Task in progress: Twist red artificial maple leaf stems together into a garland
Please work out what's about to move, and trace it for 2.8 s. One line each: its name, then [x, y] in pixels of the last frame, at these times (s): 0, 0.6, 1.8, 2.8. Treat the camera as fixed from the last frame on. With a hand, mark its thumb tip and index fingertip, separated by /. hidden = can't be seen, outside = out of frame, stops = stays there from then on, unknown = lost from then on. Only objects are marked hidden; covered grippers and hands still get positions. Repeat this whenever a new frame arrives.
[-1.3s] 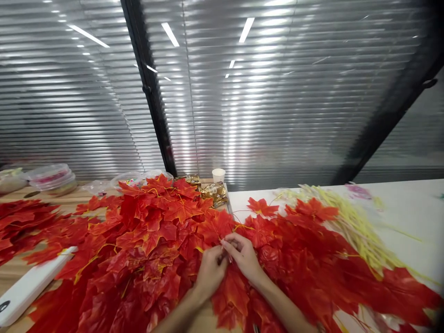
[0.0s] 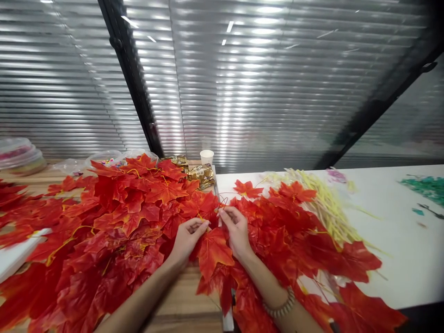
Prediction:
right hand: [221, 212]/[220, 212] [214, 218]/[213, 215] [218, 214]/[219, 215] [213, 221]/[216, 222]

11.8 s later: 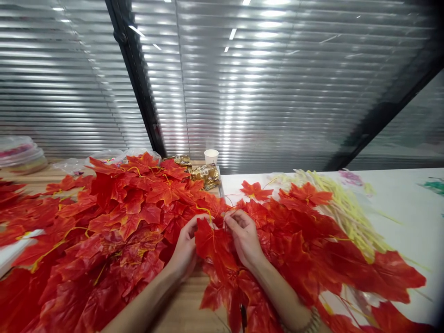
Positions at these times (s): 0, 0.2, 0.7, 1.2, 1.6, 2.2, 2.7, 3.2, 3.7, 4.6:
red maple leaf garland on wire: [286, 250] [286, 253] [289, 262] [290, 261] [288, 263] [289, 266] [289, 269] [289, 289] [291, 284] [292, 293]
red artificial maple leaf: [213, 245] [217, 248] [211, 260] [210, 262] [211, 265] [210, 266] [210, 266] [212, 270] [209, 267] [189, 250]
left hand: [211, 228]/[212, 219] [217, 232]/[217, 221] [216, 229]/[218, 227] [218, 230]/[216, 230] [219, 232]/[218, 231] [220, 233]/[217, 232] [219, 233]/[217, 232] [222, 236]/[220, 235] [221, 237]/[219, 234] [193, 218]/[190, 218]
right hand: [226, 218]/[228, 219] [228, 216]/[231, 217] [224, 223]/[228, 221] [223, 225]/[226, 223] [223, 224]/[227, 222] [223, 225]/[227, 222] [222, 226]/[226, 223] [220, 234]/[225, 231] [220, 234]/[223, 231] [207, 251]/[202, 253]

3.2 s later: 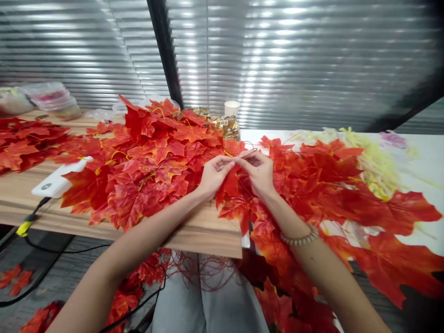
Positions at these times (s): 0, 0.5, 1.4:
red artificial maple leaf: [228, 187] [225, 185] [209, 168]
left hand: [238, 162]/[236, 163] [237, 162]/[235, 162] [214, 140]/[210, 144]
right hand: [237, 159]/[241, 159] [237, 159]/[239, 159] [225, 169]/[219, 175]

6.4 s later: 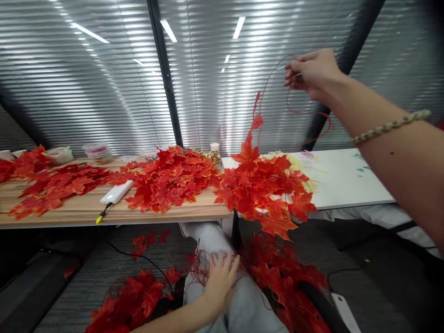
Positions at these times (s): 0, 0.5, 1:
red maple leaf garland on wire: [262, 185] [240, 180] [251, 177]
right hand: [290, 65]/[286, 72] [219, 134]/[219, 139] [214, 165]/[215, 168]

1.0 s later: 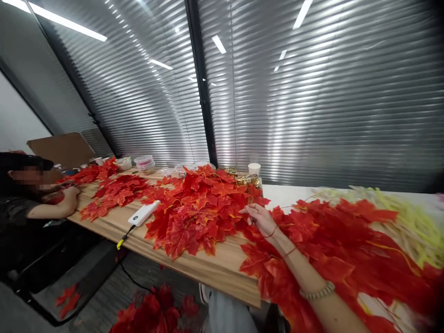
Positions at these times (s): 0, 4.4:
red maple leaf garland on wire: [312, 250] [303, 254]
left hand: [201, 270]/[198, 263] [244, 215]/[246, 219]
right hand: [246, 208]/[248, 210] [245, 218]/[245, 218]

